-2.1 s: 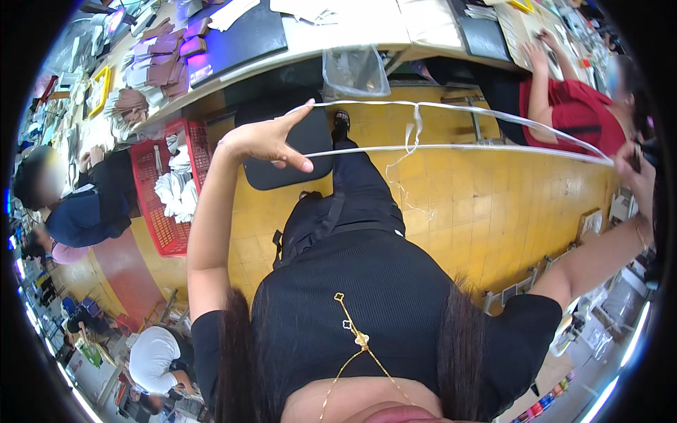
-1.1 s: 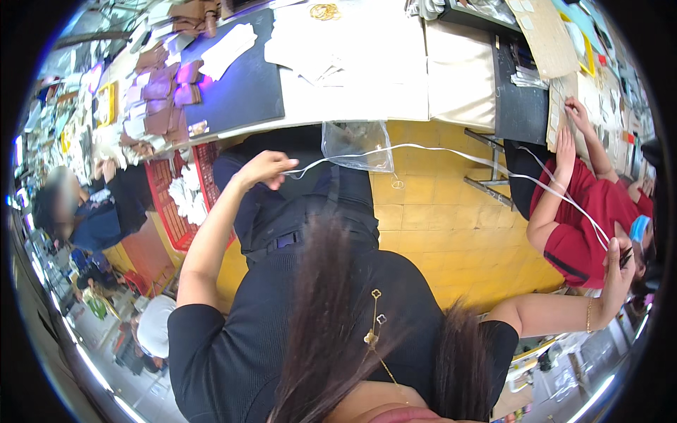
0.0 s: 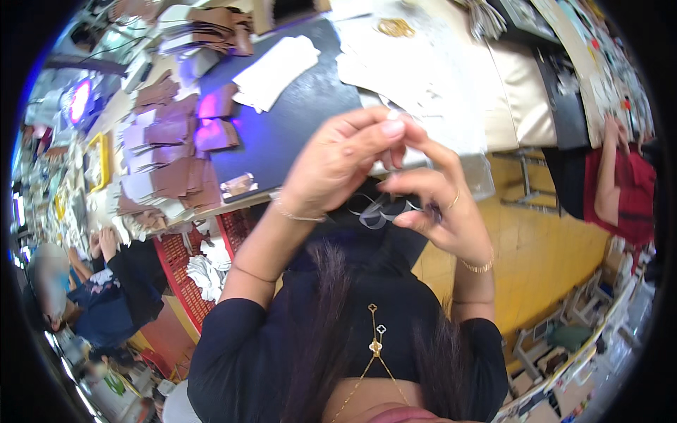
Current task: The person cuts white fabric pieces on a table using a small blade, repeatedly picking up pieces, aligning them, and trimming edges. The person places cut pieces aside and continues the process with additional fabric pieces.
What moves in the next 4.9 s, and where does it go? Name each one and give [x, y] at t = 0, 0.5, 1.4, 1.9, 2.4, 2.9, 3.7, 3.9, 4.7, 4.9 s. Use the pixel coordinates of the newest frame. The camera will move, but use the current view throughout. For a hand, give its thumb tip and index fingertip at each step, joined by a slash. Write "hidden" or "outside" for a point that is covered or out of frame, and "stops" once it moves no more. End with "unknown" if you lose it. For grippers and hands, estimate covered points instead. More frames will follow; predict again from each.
long thin white tape: [373, 215] [373, 225] [416, 165] [393, 233] [400, 201] [450, 226] [384, 205] [338, 213] [362, 217] [375, 220]
black thread snips: [431, 213] [398, 225] hidden hidden hidden hidden hidden hidden [383, 73] [411, 73]
left hand: [397, 122]/[413, 134] [343, 121]/[408, 147] [135, 135]/[134, 124] [179, 136]/[183, 130] [138, 158]/[149, 157] [165, 160]/[187, 165] [249, 172]/[271, 151] [335, 194]/[315, 144] [373, 241]/[373, 237] [378, 249]/[375, 246]
right hand: [387, 224]/[388, 181] [377, 239]/[371, 206] unknown

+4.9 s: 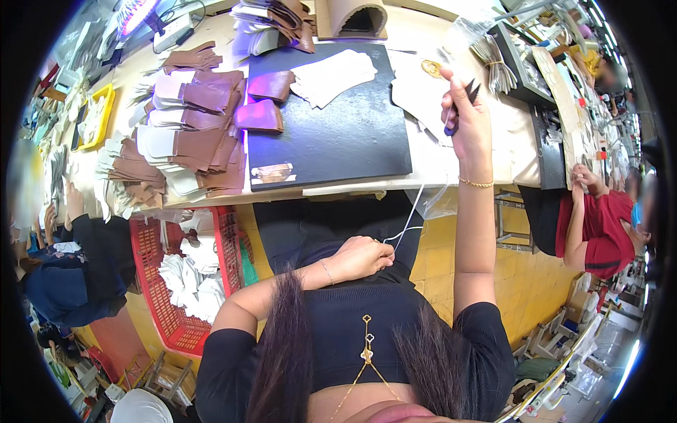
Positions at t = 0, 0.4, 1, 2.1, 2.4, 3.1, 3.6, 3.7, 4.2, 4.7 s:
long thin white tape: [405, 227] [423, 209] [511, 212] [423, 174] [424, 175] [312, 152] [314, 153] [317, 151] [334, 154] [392, 196]
black thread snips: [461, 108] [494, 115] [581, 218] [426, 95] [429, 140] [337, 164] [339, 167] [346, 166] [359, 172] [364, 173]
white fabric piece: [333, 76] [333, 76] [339, 74] [369, 131] [349, 159] [326, 158] [326, 160] [327, 160] [332, 161] [339, 163]
left hand: [391, 261]/[387, 260] [402, 262]/[403, 225] [334, 78]/[327, 64] [361, 133]/[362, 122] [328, 168]/[328, 154] [321, 183]/[318, 164] [318, 182]/[317, 165] [317, 182]/[316, 164] [316, 181]/[317, 151] [331, 185]/[338, 156]
right hand: [454, 78]/[440, 71] [489, 85]/[477, 78] [606, 234]/[600, 217] [402, 89]/[400, 90] [399, 135]/[399, 124] [338, 155]/[319, 145] [343, 157]/[322, 146] [349, 157]/[327, 146] [365, 164]/[342, 151] [365, 166]/[358, 157]

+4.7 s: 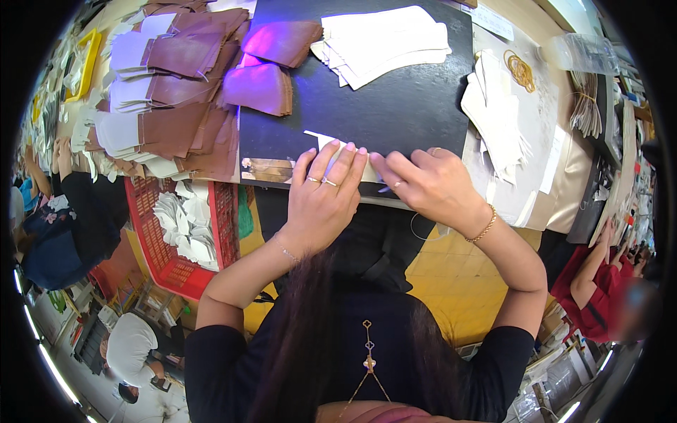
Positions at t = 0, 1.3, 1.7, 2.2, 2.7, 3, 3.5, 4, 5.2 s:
long thin white tape: [415, 228] [428, 231] [434, 235] [432, 236] [421, 159] [417, 158] [413, 148] [409, 137] hidden
black thread snips: [390, 186] [433, 197] [454, 164] [444, 174] [426, 194] [415, 204] [417, 180] [419, 154] [401, 191]
white fabric piece: [362, 167] [364, 169] [376, 171] [391, 170] [403, 169] [406, 165] [387, 181] [367, 176] [392, 171]
left hand: [346, 183]/[364, 153] [360, 194]/[385, 166] [392, 186]/[413, 166] [392, 181]/[414, 166] [394, 179]/[411, 167] [391, 178]/[413, 162] [393, 176]/[416, 153] [370, 149]/[391, 130] [373, 164]/[392, 130]
right hand: [396, 175]/[389, 163] [441, 186]/[430, 170] [445, 165]/[448, 151] [434, 168]/[438, 156] [422, 191]/[425, 170] [418, 199]/[420, 169] [419, 200]/[419, 168] [415, 156]/[417, 126] [412, 182]/[408, 154]

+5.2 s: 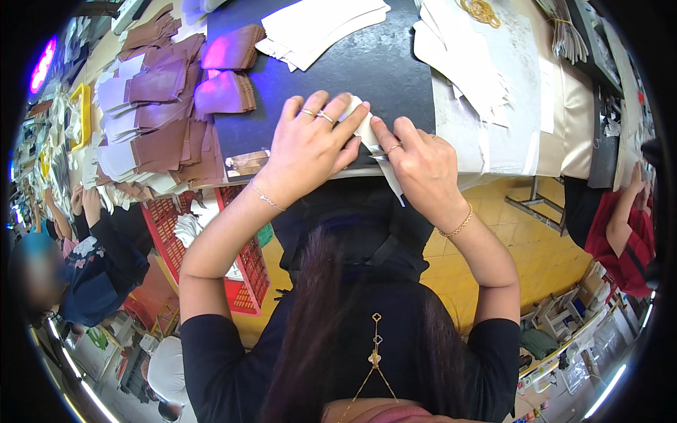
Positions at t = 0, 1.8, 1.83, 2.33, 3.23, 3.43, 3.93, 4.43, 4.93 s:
long thin white tape: hidden hidden hidden [415, 157] [482, 170] [478, 165] [465, 164] [473, 156] [365, 148]
black thread snips: [383, 158] [429, 194] [430, 194] [423, 174] [513, 162] [511, 162] [486, 162] [496, 165] [411, 139]
white fabric piece: [369, 140] [364, 138] [364, 138] [375, 156] [465, 79] [445, 61] stops
white fabric piece: [323, 23] [323, 23] [323, 23] [323, 23] [323, 23] [323, 23] [335, 16] [341, 59] [360, 141]
left hand: [350, 138]/[357, 99] [362, 163]/[385, 139] [363, 161]/[385, 137] [363, 149]/[362, 145] [462, 53]/[461, 31] [350, 25]/[337, 2] [321, 31]/[309, 15] [337, 80]/[322, 57] [363, 168]/[358, 141]
right hand: [393, 147]/[380, 119] [437, 184]/[415, 158] [437, 185]/[415, 158] [420, 183]/[425, 148] [499, 154]/[507, 134] [492, 149]/[501, 132] [465, 153]/[472, 129] [474, 156]/[485, 129] [372, 153]/[376, 114]

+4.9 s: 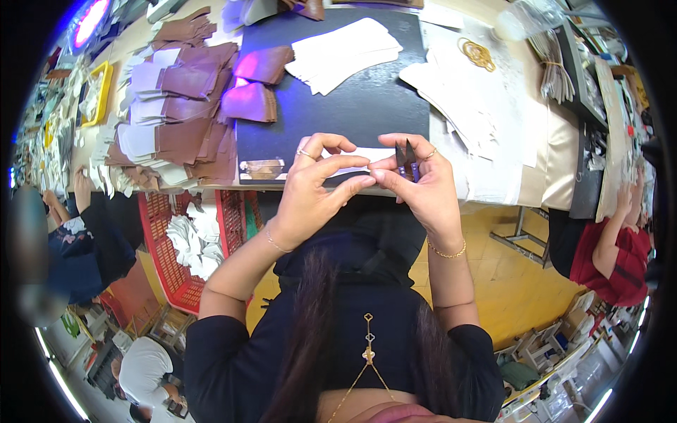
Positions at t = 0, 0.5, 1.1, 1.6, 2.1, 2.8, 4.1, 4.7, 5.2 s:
long thin white tape: [368, 167] [348, 142] [323, 143] [320, 142] [321, 143] [336, 146] [375, 154] [417, 154] [422, 157]
black thread snips: [407, 163] [386, 139] [355, 130] [349, 149] [343, 171] [362, 170] [399, 170] [428, 180] [428, 180]
white fabric piece: [365, 161] [345, 160] [345, 162] [343, 163] [338, 163] [345, 162] [362, 164] [358, 164] [366, 172]
left hand: [365, 184]/[363, 161] [322, 163]/[317, 149] [330, 176]/[326, 158] [331, 174]/[327, 155] [333, 175]/[326, 159] [331, 175]/[325, 155] [348, 182]/[360, 153] [352, 185]/[369, 158] [367, 188]/[381, 163]
right hand: [374, 172]/[381, 139] [357, 144]/[361, 125] [337, 140]/[338, 121] [341, 150]/[327, 142] [342, 160]/[324, 151] [365, 165]/[346, 152] [401, 176]/[377, 158] [434, 168]/[413, 153] [436, 170]/[415, 156]

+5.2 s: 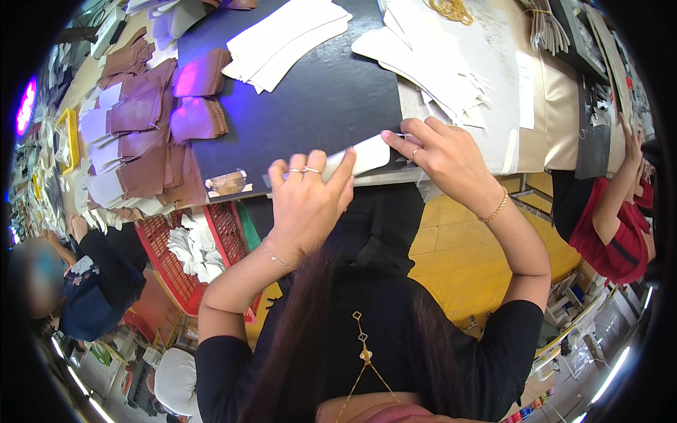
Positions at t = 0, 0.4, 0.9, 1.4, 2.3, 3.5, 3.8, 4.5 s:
long thin white tape: [399, 135] [383, 122] [367, 131] [358, 118] [355, 118] [337, 128] [344, 134] [361, 149]
black thread snips: [409, 161] [399, 151] [384, 139] [382, 151] [377, 148] [356, 161] [333, 158] [385, 181]
white fabric piece: [338, 163] [348, 174] [334, 168] [334, 169] [334, 171] [347, 155] [320, 144] [325, 145]
left hand: [343, 179]/[352, 150] [348, 161]/[366, 144] [334, 147]/[340, 125] [335, 148]/[341, 125] [324, 143]/[346, 124] [322, 157]/[332, 130] [295, 143]/[305, 111] [306, 157]/[323, 129]
right hand: [418, 148]/[391, 136] [396, 126]/[383, 113] [371, 140]/[370, 124] [388, 147]/[364, 124] [384, 144]/[359, 120] [367, 157]/[349, 133] [339, 148]/[324, 121] [388, 174]/[369, 152]

